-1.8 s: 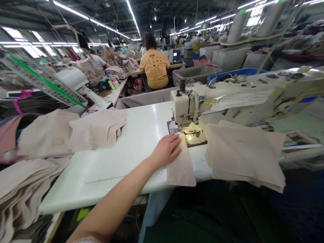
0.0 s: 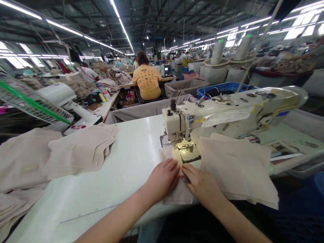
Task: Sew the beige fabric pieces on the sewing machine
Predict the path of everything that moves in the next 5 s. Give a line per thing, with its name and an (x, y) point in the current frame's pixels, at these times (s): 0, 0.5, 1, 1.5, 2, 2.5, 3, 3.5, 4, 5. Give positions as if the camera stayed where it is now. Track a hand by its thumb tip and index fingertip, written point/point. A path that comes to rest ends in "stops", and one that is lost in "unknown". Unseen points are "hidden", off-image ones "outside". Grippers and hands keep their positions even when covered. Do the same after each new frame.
beige fabric piece: (178, 181) (174, 166) (175, 166) (175, 165) (175, 165) (171, 164) (163, 164) hidden hidden hidden
beige fabric piece: (237, 166) (237, 166) (237, 166) (237, 166) (237, 166) (237, 166) (237, 166) (232, 160) (232, 161) (176, 197)
small dark thread snips: (184, 179) (181, 164) (181, 163) (180, 162) (180, 162) (188, 169) (189, 171) (224, 173) (227, 183) (214, 178)
left hand: (178, 175)/(181, 170) (175, 161)/(177, 159) (175, 161)/(178, 156) (174, 160)/(179, 153) (175, 161)/(178, 154) (171, 166)/(174, 156) (163, 190)/(170, 179) (163, 147)/(164, 141) (164, 153)/(165, 150) (144, 205)/(158, 189)
right hand: (186, 178)/(180, 171) (181, 163)/(179, 162) (181, 163)/(178, 161) (182, 163)/(178, 160) (183, 164)/(178, 160) (193, 169)/(186, 163) (194, 173)/(185, 164) (218, 174)/(213, 170) (222, 183)/(214, 181) (205, 178)/(199, 168)

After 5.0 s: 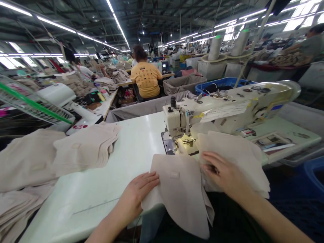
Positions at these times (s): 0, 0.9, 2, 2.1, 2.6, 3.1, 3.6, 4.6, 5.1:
beige fabric piece: (178, 188) (177, 186) (166, 163) (167, 164) (168, 168) (169, 169) (169, 169) (166, 169) (166, 167)
beige fabric piece: (234, 159) (227, 158) stops
small dark thread snips: (213, 169) (234, 130) (189, 163) (189, 163) (194, 164) (193, 163) (193, 164) (192, 162) (192, 161)
left hand: (149, 196)/(162, 181) (146, 193)/(160, 181) (145, 164)/(141, 175) (145, 165)/(142, 172) (144, 168)/(139, 160) (144, 170)/(149, 168) (144, 170)/(149, 168) (144, 165)/(148, 166) (146, 164)/(148, 166)
right hand: (204, 169)/(199, 160) (222, 131)/(222, 132) (181, 163)/(183, 165) (181, 163)/(183, 165) (183, 164)/(185, 164) (182, 163)/(184, 164) (183, 163)/(186, 164) (183, 160)/(184, 161) (185, 159)/(184, 162)

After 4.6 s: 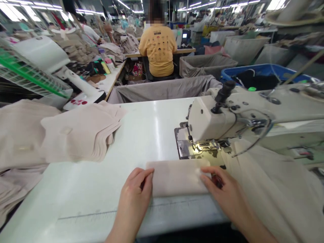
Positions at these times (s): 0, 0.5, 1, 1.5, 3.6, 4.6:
beige fabric piece: (177, 178) (178, 176) (177, 176) (178, 176) (183, 146) (180, 129)
small dark thread snips: (217, 180) (218, 179) (216, 178) (215, 176) (196, 171) (198, 170)
right hand: (203, 175)/(202, 173) (207, 174)/(203, 176) (207, 173)/(203, 176) (206, 171)/(202, 175) (197, 171)/(195, 168) (199, 171)/(192, 158)

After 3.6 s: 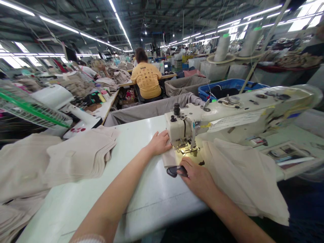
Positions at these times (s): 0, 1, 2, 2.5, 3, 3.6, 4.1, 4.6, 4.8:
beige fabric piece: (169, 153) (165, 139) (158, 170) (156, 161) (153, 153) (152, 153) (154, 171) (163, 183) (164, 170)
small dark thread snips: (182, 171) (183, 170) (189, 180) (185, 171) (183, 172) (182, 176) (188, 174) (196, 175) (200, 176)
right hand: (182, 171)/(180, 169) (183, 170)/(178, 161) (192, 180)/(183, 170) (187, 171)/(181, 166) (184, 172)/(180, 166) (184, 175)/(179, 166) (192, 173)/(185, 164) (195, 171)/(187, 163) (199, 176)/(188, 165)

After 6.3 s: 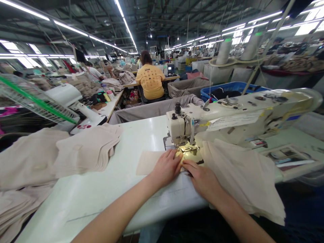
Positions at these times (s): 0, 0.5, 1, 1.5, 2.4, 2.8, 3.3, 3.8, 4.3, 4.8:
beige fabric piece: (157, 162) (157, 162) (159, 161) (156, 145) (154, 148) (173, 187) (182, 189) (182, 185) (182, 178) (178, 163)
small dark thread snips: (187, 173) (186, 172) (187, 176) (183, 163) (183, 172) (184, 174) (188, 172) (187, 170) (188, 180) (191, 169)
left hand: (181, 164)/(183, 157) (181, 163)/(183, 155) (181, 175)/(184, 174) (178, 155)/(177, 159) (176, 155)/(178, 149) (176, 162)/(180, 163) (181, 163)/(183, 159) (180, 162)/(182, 156) (182, 181)/(186, 177) (178, 168)/(181, 164)
right hand: (194, 172)/(181, 167) (192, 171)/(180, 167) (193, 175)/(181, 168) (186, 162)/(178, 158) (188, 171)/(179, 163) (184, 173)/(180, 166) (193, 175)/(181, 165) (192, 171)/(181, 164) (194, 181)/(183, 171) (194, 171)/(186, 168)

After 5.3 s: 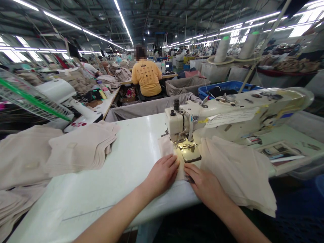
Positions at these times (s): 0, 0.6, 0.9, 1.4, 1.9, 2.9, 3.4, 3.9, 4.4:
beige fabric piece: (174, 157) (174, 156) (173, 155) (164, 160) (154, 139) hidden hidden hidden hidden
beige fabric piece: (237, 169) (237, 169) (237, 169) (237, 169) (237, 169) (231, 172) (198, 173) (173, 176) (167, 168)
small dark thread snips: (188, 178) (188, 177) (188, 178) (193, 169) (194, 169) (264, 185) (228, 201) (199, 185) (197, 164)
left hand: (176, 170)/(181, 163) (177, 170)/(181, 163) (176, 169)/(181, 162) (169, 176)/(174, 167) (158, 157)/(162, 150) (186, 177)/(195, 166) (177, 175)/(190, 163) (154, 192)/(165, 187) (148, 170)/(150, 174)
right hand: (196, 181)/(182, 170) (196, 179)/(183, 171) (196, 179)/(183, 171) (196, 168)/(191, 166) (193, 168)/(188, 168) (250, 181)/(243, 179) (218, 193)/(209, 193) (201, 184)/(188, 179) (185, 164)/(193, 161)

